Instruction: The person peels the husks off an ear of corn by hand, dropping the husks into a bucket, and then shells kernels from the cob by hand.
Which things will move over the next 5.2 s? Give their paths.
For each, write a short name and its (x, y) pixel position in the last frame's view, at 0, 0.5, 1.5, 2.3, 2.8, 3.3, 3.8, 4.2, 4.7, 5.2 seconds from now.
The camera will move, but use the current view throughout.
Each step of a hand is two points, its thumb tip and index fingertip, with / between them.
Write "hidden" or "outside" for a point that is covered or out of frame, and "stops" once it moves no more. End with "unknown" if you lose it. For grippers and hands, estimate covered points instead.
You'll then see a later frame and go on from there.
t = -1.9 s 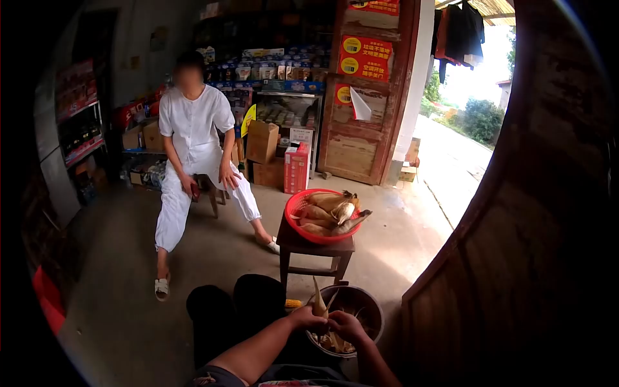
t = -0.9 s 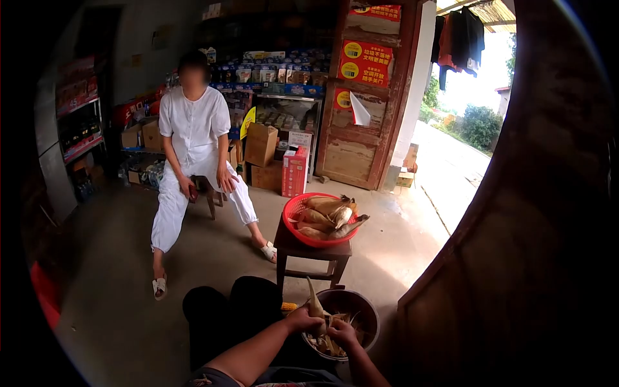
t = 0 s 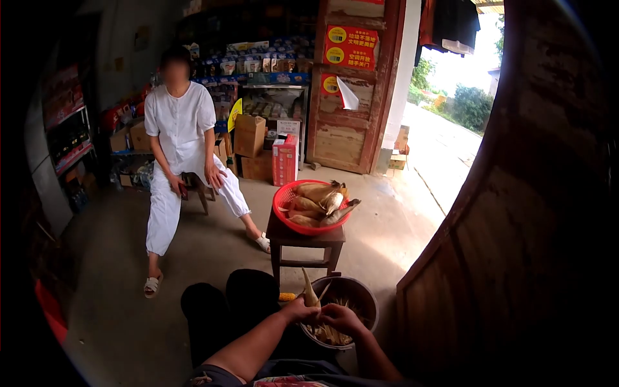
left hand: (320, 309)/(314, 297) (321, 315)/(315, 298) (323, 313)/(319, 302) (313, 299)/(308, 291) (319, 303)/(311, 295) (319, 302)/(315, 297) (313, 298)/(308, 294) (307, 291)/(304, 288) (316, 311)/(320, 299) (321, 313)/(320, 299)
right hand: (322, 317)/(321, 313) (320, 318)/(326, 316) (323, 314)/(326, 315) (341, 332)/(344, 329) (315, 318)/(323, 312) (326, 314)/(330, 316) (334, 318)/(337, 318) (346, 316)/(348, 314) (323, 301)/(322, 296) (325, 299)/(326, 297)

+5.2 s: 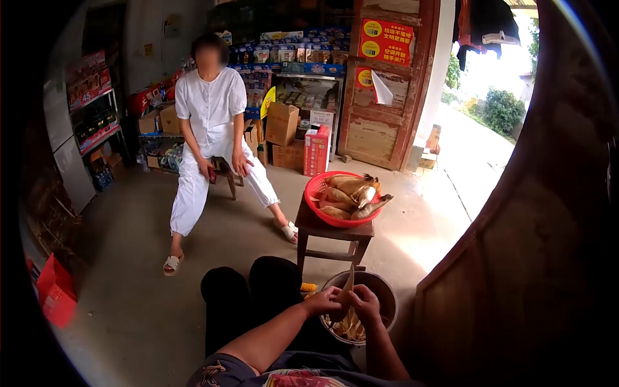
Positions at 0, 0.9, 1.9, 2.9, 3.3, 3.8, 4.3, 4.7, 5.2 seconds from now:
ear of corn in pale husk: (345, 293) (340, 282) (341, 289) (342, 292) (341, 290) (340, 288) (328, 284) (334, 291) (339, 297)
left hand: (344, 306)/(344, 292) (334, 286)/(340, 285) (343, 300)/(340, 287) (344, 305)/(347, 293) (344, 305)/(347, 293) (344, 303)/(345, 289) (332, 286)/(331, 278) (334, 299)/(340, 287) (341, 307)/(344, 295)
right hand: (349, 292)/(350, 290) (340, 296)/(345, 288) (352, 291)/(354, 289) (353, 288)/(351, 288) (351, 292)/(352, 291) (347, 300)/(349, 300) (367, 313)/(369, 314) (353, 297)/(352, 294) (349, 293)/(350, 291)

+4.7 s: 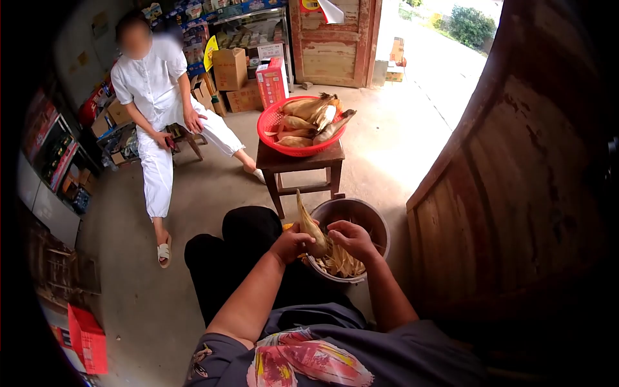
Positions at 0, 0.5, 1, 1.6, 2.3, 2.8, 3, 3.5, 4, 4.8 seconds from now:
ear of corn in pale husk: (310, 230) (317, 236) (319, 238) (320, 238) (308, 231) (314, 238) stops
left hand: (311, 240)/(316, 224) (323, 247)/(324, 232) (327, 251)/(321, 229) (327, 252)/(324, 234) (313, 230)/(307, 221) (321, 248)/(322, 231) (324, 250)/(320, 230) (325, 251)/(325, 234) (319, 245)/(319, 232) (323, 250)/(325, 233)
right hand: (332, 233)/(331, 230) (326, 230)/(327, 227) (329, 241)/(330, 238) (331, 239)/(330, 239) (355, 248)/(359, 244) (324, 241)/(327, 239) (328, 245)/(329, 243) (329, 246)/(329, 246) (353, 256)/(356, 254) (327, 249)/(328, 246)

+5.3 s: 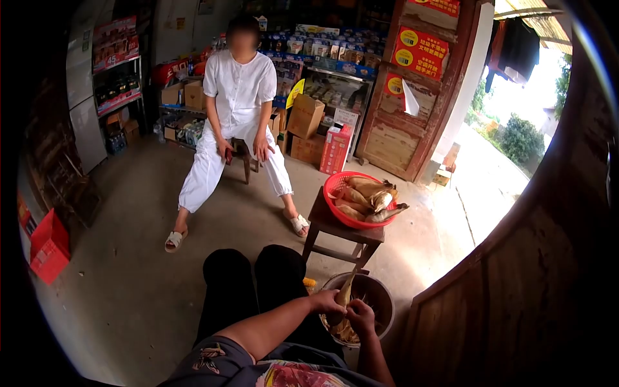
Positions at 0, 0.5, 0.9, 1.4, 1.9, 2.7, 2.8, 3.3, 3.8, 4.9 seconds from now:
left hand: (346, 312)/(344, 296) (344, 310)/(345, 297) (345, 309)/(345, 300) (340, 303)/(340, 298) (340, 300)/(338, 290) (350, 311)/(343, 299) (352, 313)/(344, 300) (350, 316)/(348, 301) (348, 302)/(346, 298) (343, 305)/(347, 292)
right hand: (348, 309)/(349, 309) (344, 308)/(346, 309) (367, 318)/(367, 320) (360, 316)/(363, 314) (341, 306)/(337, 306) (347, 307)/(346, 307) (348, 310)/(347, 309) (349, 307)/(347, 307) (361, 317)/(361, 317) (352, 295)/(354, 294)

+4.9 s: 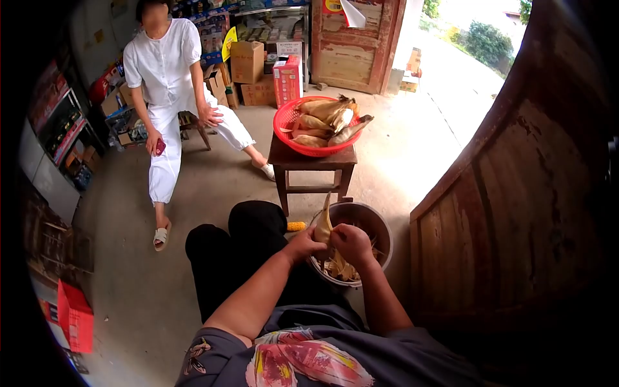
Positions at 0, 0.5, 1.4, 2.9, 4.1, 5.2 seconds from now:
right hand: (333, 234)/(335, 231) (336, 241)/(338, 240) (351, 242)/(354, 244) (334, 240)/(336, 238) (337, 237)/(337, 241) (333, 239)/(331, 237)

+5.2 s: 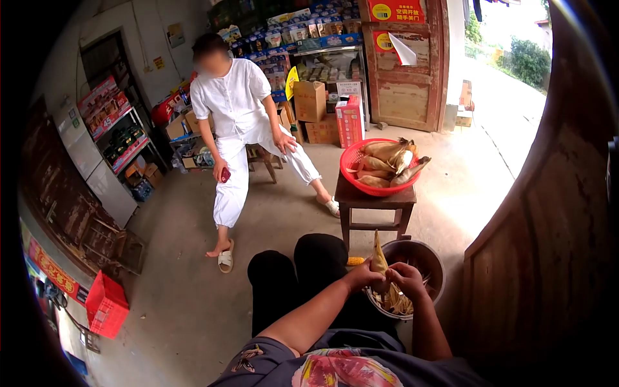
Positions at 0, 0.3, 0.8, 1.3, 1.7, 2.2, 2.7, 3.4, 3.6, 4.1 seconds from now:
left hand: (384, 277)/(386, 263) (384, 280)/(387, 266) (388, 289)/(390, 270) (385, 275)/(386, 264) (372, 266)/(376, 255) (380, 273)/(384, 262) (387, 284)/(389, 269) (382, 271)/(381, 262) (385, 277)/(387, 263) (386, 286)/(388, 271)
right hand: (389, 271)/(388, 270) (391, 275)/(392, 272) (391, 277)/(390, 277) (407, 290)/(411, 291) (407, 284)/(412, 279) (391, 270)/(392, 269) (391, 274)/(388, 273) (406, 276)/(408, 276) (390, 275)/(389, 274) (392, 280)/(393, 280)

